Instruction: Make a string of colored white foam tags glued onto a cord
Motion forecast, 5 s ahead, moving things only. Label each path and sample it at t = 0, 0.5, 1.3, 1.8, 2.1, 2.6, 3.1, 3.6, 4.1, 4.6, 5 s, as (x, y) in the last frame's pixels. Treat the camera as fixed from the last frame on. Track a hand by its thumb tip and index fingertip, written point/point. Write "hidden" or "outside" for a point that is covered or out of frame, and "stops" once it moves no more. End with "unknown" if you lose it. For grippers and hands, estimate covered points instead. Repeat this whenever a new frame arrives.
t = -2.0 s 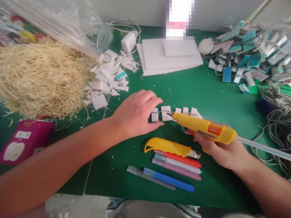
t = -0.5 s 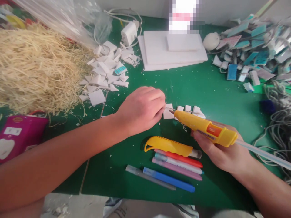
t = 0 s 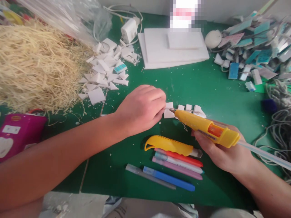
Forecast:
yellow hot glue gun: (208, 128) (209, 128) (208, 127) (209, 126) (211, 127) (214, 128) (212, 126) (213, 128) (215, 128) (212, 129) (194, 122)
yellow utility knife: (172, 145) (172, 145) (172, 145) (172, 145) (172, 145) (172, 145) (172, 145) (172, 145) (181, 149) (172, 148) (172, 148)
left hand: (162, 105)/(159, 111) (161, 106)/(159, 112) (161, 107)/(158, 113) (166, 112)/(173, 101) (167, 113)/(174, 101) (154, 117)/(160, 101) (167, 114)/(175, 99) (161, 115)/(168, 101) (181, 166)/(183, 143) (152, 115)/(158, 112) (144, 114)/(145, 101)
right hand: (194, 130)/(206, 145) (194, 131)/(208, 146) (195, 130)/(207, 144) (194, 128)/(203, 143) (194, 128)/(204, 143) (194, 131)/(203, 144) (198, 130)/(190, 135) (197, 131)/(191, 136) (199, 131)/(195, 138) (192, 132)/(192, 141) (176, 129)/(180, 138)

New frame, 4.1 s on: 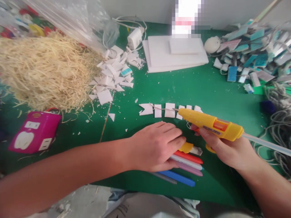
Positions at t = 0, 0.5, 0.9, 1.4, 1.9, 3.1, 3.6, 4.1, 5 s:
yellow hot glue gun: (212, 125) (209, 126) (193, 120) (195, 120) (194, 121) hidden (191, 122) (191, 123) hidden
yellow utility knife: (182, 146) (173, 145) stops
left hand: (182, 160)/(183, 140) (155, 113)/(160, 111) (147, 113)/(148, 101) (146, 110)/(147, 109) (154, 112)/(159, 99) (154, 111)/(157, 106) (150, 107)/(151, 110) (151, 106)/(152, 110) (151, 110)/(153, 113)
right hand: (197, 128)/(194, 135) (191, 128)/(192, 137) (176, 126)/(180, 135) (182, 125)/(177, 129) (181, 125)/(181, 132) unknown

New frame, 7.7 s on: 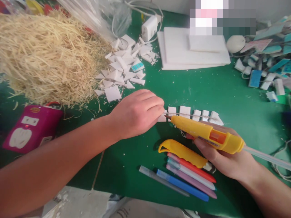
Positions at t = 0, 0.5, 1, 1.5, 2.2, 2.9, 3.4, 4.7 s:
yellow hot glue gun: (209, 134) (206, 135) (205, 135) stops
left hand: (160, 112)/(158, 115) (160, 110)/(157, 114) (159, 110)/(157, 113) (158, 110)/(156, 114) (159, 112)/(153, 117) (158, 114)/(154, 117) (160, 118)/(170, 104) (158, 116)/(171, 103)
right hand: (192, 137)/(203, 148) (190, 138)/(197, 147) unknown

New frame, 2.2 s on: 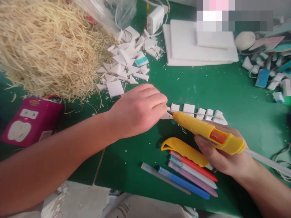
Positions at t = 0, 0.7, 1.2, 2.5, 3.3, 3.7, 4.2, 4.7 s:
left hand: (163, 109)/(156, 114) (162, 111)/(158, 114) (164, 115)/(175, 101) stops
right hand: (196, 133)/(207, 144) (192, 134)/(204, 144) (194, 133)/(208, 146) (194, 134)/(209, 146) (193, 134)/(205, 146) (194, 135)/(206, 148) (194, 134)/(198, 143) unknown

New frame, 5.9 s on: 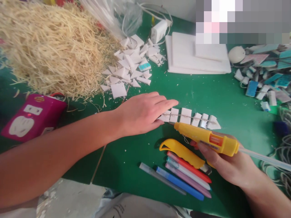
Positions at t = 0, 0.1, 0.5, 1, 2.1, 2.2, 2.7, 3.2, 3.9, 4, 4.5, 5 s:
yellow hot glue gun: hidden hidden outside outside (275, 116) (276, 116) (274, 115) (275, 115) (284, 117) (280, 116) (283, 117) (279, 118)
left hand: (161, 116)/(174, 103) (162, 116)/(174, 104) (162, 115)/(173, 103) (169, 118)/(175, 103) (172, 113)/(177, 100) (173, 114)/(178, 100) (175, 113)/(178, 98) (175, 113)/(182, 96) (178, 115)/(183, 97) (177, 114)/(183, 97) (174, 116)/(177, 102) (170, 114)/(174, 103)

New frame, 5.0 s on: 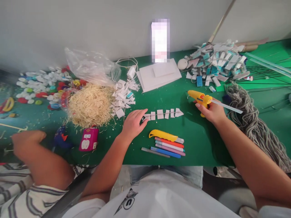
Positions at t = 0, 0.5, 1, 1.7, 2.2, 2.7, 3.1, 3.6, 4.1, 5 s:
string of white foam tags: (161, 114) (161, 114) (161, 114) (161, 114) (160, 114) (155, 112) stops
yellow utility knife: (166, 136) (166, 136) (166, 136) (166, 136) (166, 136) (166, 136) (166, 136) (166, 136) (165, 135) (145, 104)
left hand: (145, 117)/(148, 111) (145, 116)/(147, 110) (145, 118)/(146, 110) (145, 119)/(150, 110) (144, 115)/(150, 107) (141, 106)/(149, 100) (138, 104)/(145, 95) (144, 118)/(149, 111) (152, 136)/(156, 129) (133, 98)/(134, 97)
right hand: (194, 105)/(193, 105) (194, 104)/(193, 105) (194, 104)/(199, 108) (182, 121)/(180, 113) (175, 117)/(172, 108) (165, 121)/(164, 111) (166, 124)/(164, 114) (171, 125)/(168, 116) (182, 128)/(179, 122) (172, 111)/(169, 109)

